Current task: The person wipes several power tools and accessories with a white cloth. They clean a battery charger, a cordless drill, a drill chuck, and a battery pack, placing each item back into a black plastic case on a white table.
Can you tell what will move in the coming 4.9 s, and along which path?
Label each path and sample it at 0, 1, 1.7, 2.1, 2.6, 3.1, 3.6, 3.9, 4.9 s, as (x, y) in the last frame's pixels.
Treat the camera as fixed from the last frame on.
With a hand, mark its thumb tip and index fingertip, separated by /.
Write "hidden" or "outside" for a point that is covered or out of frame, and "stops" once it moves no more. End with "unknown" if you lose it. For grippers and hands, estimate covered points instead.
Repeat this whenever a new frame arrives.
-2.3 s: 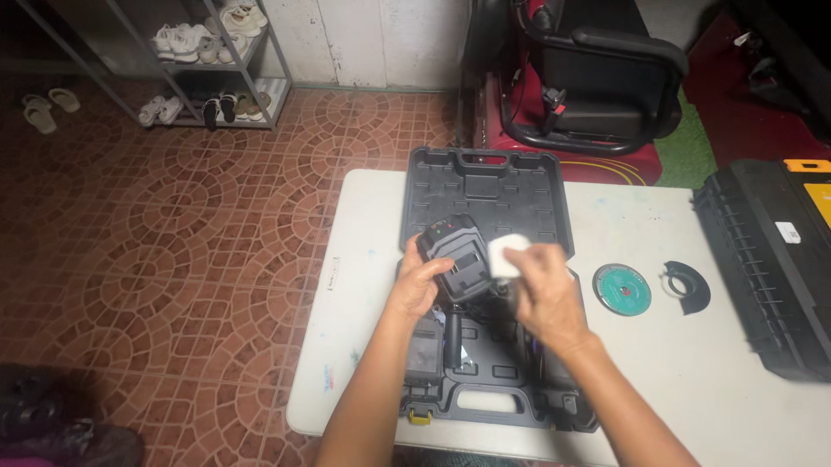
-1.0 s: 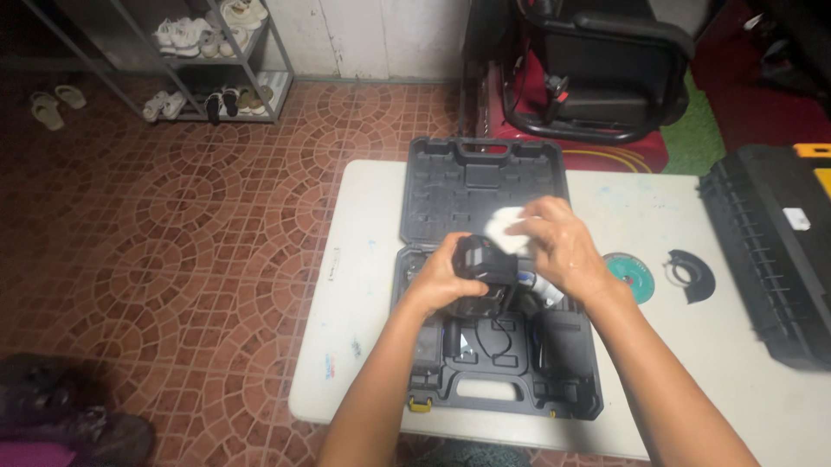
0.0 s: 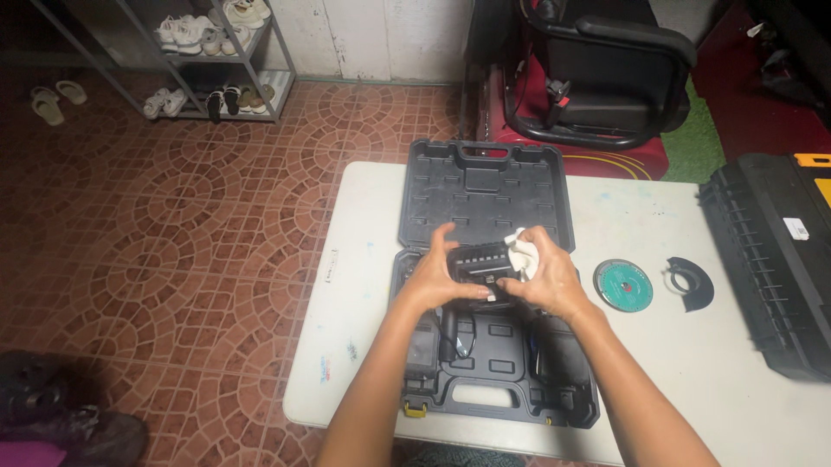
black battery charger with cord: (482, 267) (474, 266) (472, 273) (462, 249) (449, 229) (446, 227) (465, 237) (462, 229) (464, 236)
white cloth: (522, 256) (496, 237) (507, 245) (506, 239) (471, 270) (481, 246) (496, 255) (464, 279) (476, 281)
left hand: (487, 296)/(450, 221) (468, 292)/(452, 242) (463, 301)/(449, 251) (463, 264)/(440, 230) (452, 238)/(431, 231) (451, 237)/(427, 232) (460, 246)/(427, 239) (462, 244)/(443, 235) (470, 255)/(458, 251)
right hand: (500, 282)/(520, 238) (525, 262)/(499, 239) (529, 253)/(507, 243) (518, 263)/(500, 240) (485, 285)/(472, 269) (496, 252)/(490, 237) (495, 269)/(497, 247) (481, 317)/(460, 299) (504, 315)/(486, 301)

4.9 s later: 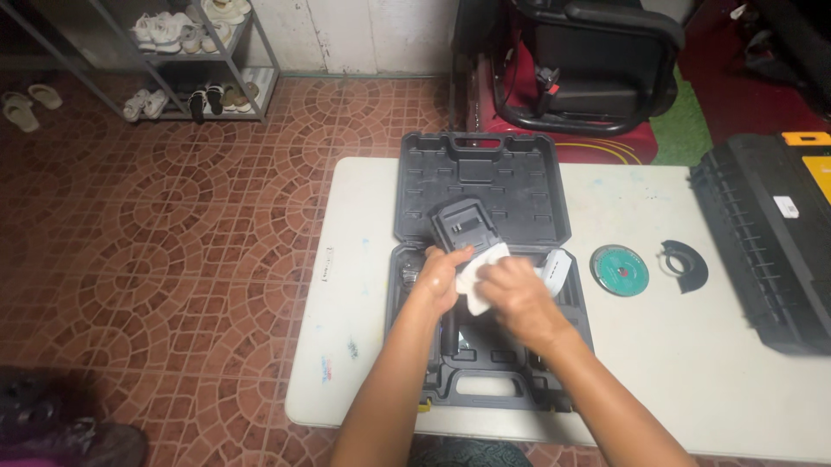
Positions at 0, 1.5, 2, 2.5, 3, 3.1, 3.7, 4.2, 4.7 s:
black battery charger with cord: (464, 230) (496, 257) (489, 236) (480, 213) (495, 165) (487, 140) (576, 204) (639, 311) (641, 325)
white cloth: (479, 274) (512, 300) (515, 288) (551, 267) (549, 283) (564, 310) outside (785, 355) (758, 329)
left hand: (471, 248)/(458, 245) (501, 256)/(473, 265) (477, 232)/(442, 243) (467, 204)/(433, 214) (471, 154)/(443, 171) (455, 126)/(461, 134) (558, 192)/(528, 200) (627, 296)/(595, 302) (615, 319)/(582, 307)
right hand: (508, 307)/(490, 293) (523, 304)/(502, 296) (526, 300)/(511, 294) (577, 259)/(557, 244) (547, 277)/(540, 261) (553, 307)/(549, 292) (815, 325)/(821, 296) (763, 343)/(761, 326) (738, 320)/(734, 307)

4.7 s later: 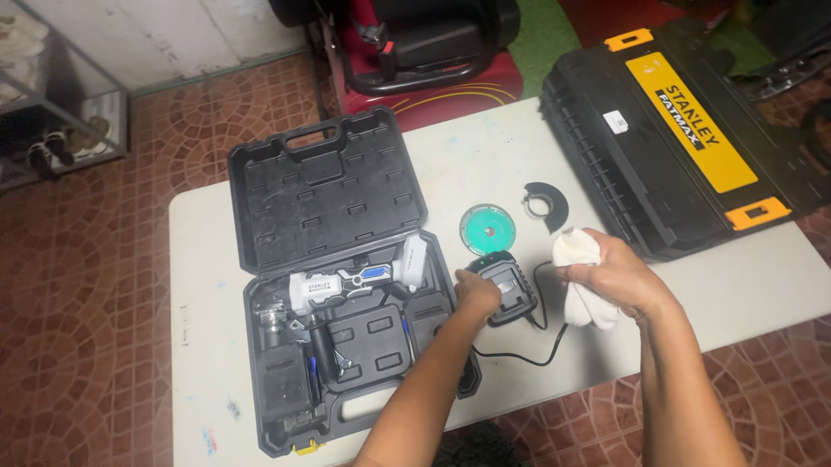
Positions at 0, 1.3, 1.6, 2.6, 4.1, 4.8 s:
black battery charger with cord: (505, 287) (516, 337) stops
white cloth: (580, 275) (560, 283) (525, 308) (545, 238) (538, 267) (515, 272)
left hand: (491, 283)/(463, 278) (503, 335)/(510, 339) (506, 334)/(511, 326) (526, 352)/(529, 356) (510, 298)/(505, 292) (518, 347)/(512, 342)
right hand: (562, 271)/(559, 257) (556, 262)/(564, 249) (537, 302)/(520, 289) (542, 243)/(554, 226) (540, 256)/(531, 240) (514, 259)/(508, 250)

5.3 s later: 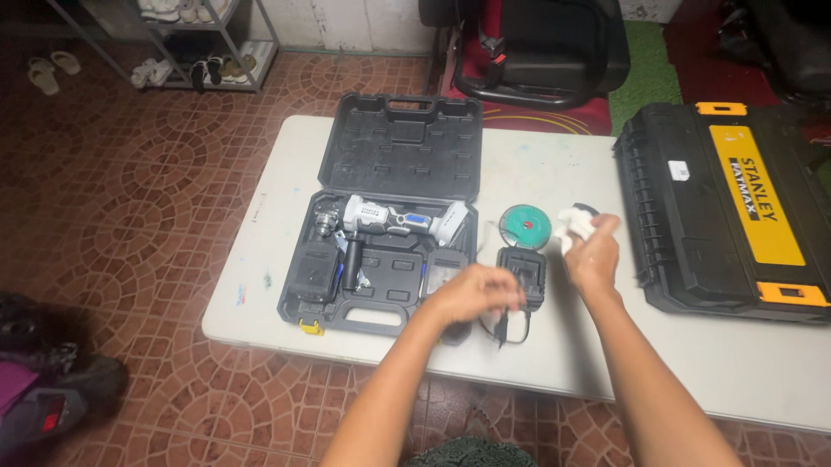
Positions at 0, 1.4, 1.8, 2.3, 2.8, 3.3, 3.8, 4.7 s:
white cloth: (574, 226) (566, 254) (565, 269) (526, 243) (422, 233) (401, 245) (367, 256) (387, 209)
left hand: (516, 298)/(518, 301) (526, 295)/(525, 283) (516, 284)/(517, 274) (490, 278)/(488, 245) (369, 239)/(382, 218) (326, 230)/(330, 213) (355, 270)/(363, 239) (335, 221)/(337, 190)
right hand: (581, 231)/(602, 218) (573, 266)/(581, 255) (564, 272)/(573, 258) (538, 231)/(540, 230) (432, 235)/(435, 223) (414, 254)/(407, 233) (376, 254)/(369, 248) (392, 219)/(387, 205)

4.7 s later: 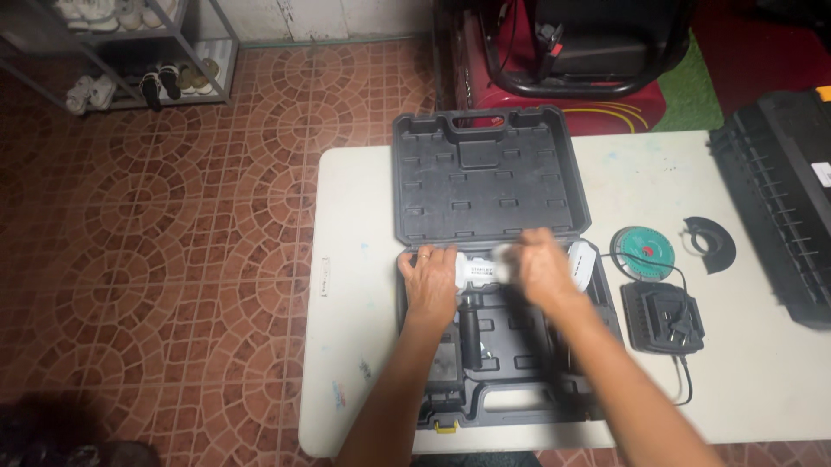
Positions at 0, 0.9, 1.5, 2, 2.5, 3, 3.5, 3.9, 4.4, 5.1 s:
white cloth: (506, 262) (538, 281) (540, 263) (578, 267) (530, 291) (416, 281) (476, 265) (521, 275) (518, 274) (545, 356)
left hand: (452, 286)/(452, 249) (454, 285)/(457, 255) (515, 293)/(518, 269) (529, 288)/(531, 273) (504, 288)/(515, 262) (418, 307)/(395, 253) (417, 305)/(419, 256) (452, 298)/(462, 264) (463, 299)/(473, 262) (519, 340)/(523, 338)
right hand: (516, 274)/(504, 257) (552, 279)/(555, 279) (561, 273)/(548, 266) (589, 270)/(585, 265) (525, 290)/(522, 274) (432, 288)/(417, 289) (486, 255)/(482, 261) (543, 271)/(539, 264) (530, 298)/(516, 256) (546, 288)/(537, 272)

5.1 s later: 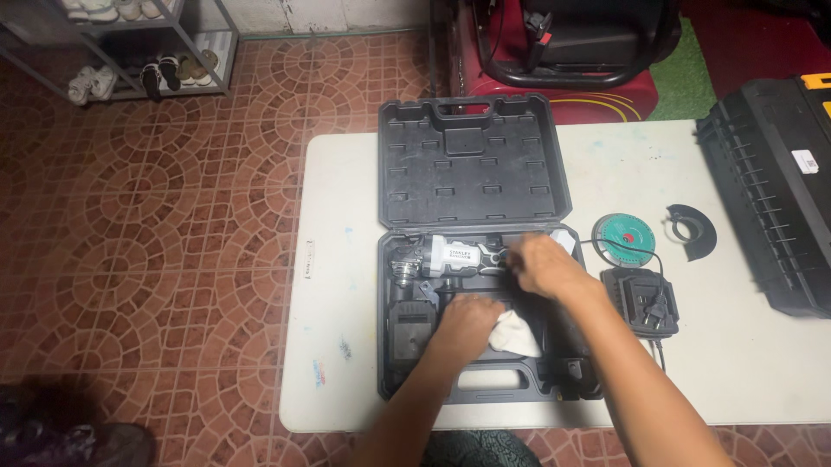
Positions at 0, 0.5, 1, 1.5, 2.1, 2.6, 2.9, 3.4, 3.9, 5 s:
white cloth: (514, 335) (506, 315) (506, 315) (506, 315) (506, 315) (506, 315) (495, 317) (510, 281) (538, 192) (568, 202)
grey cordless angle grinder: (480, 257) (470, 256) (474, 250) (510, 211) (515, 218) (469, 221) (460, 237) (468, 247) (466, 249) (505, 260)
left hand: (492, 321)/(496, 318) (468, 307)/(479, 295) (472, 306)/(474, 288) (497, 253)/(478, 230) (549, 216)/(511, 194) (486, 218)/(459, 178) (476, 242)/(454, 199) (481, 249)/(458, 205) (489, 252)/(467, 205) (516, 277)/(501, 221)
right hand: (521, 270)/(514, 255) (484, 281)/(474, 239) (486, 271)/(479, 229) (501, 235)/(516, 190) (487, 223)/(528, 209) (539, 282)/(529, 263) (497, 303)/(485, 293) (534, 268)/(536, 250) (549, 219)/(553, 183) (586, 218)/(558, 197)

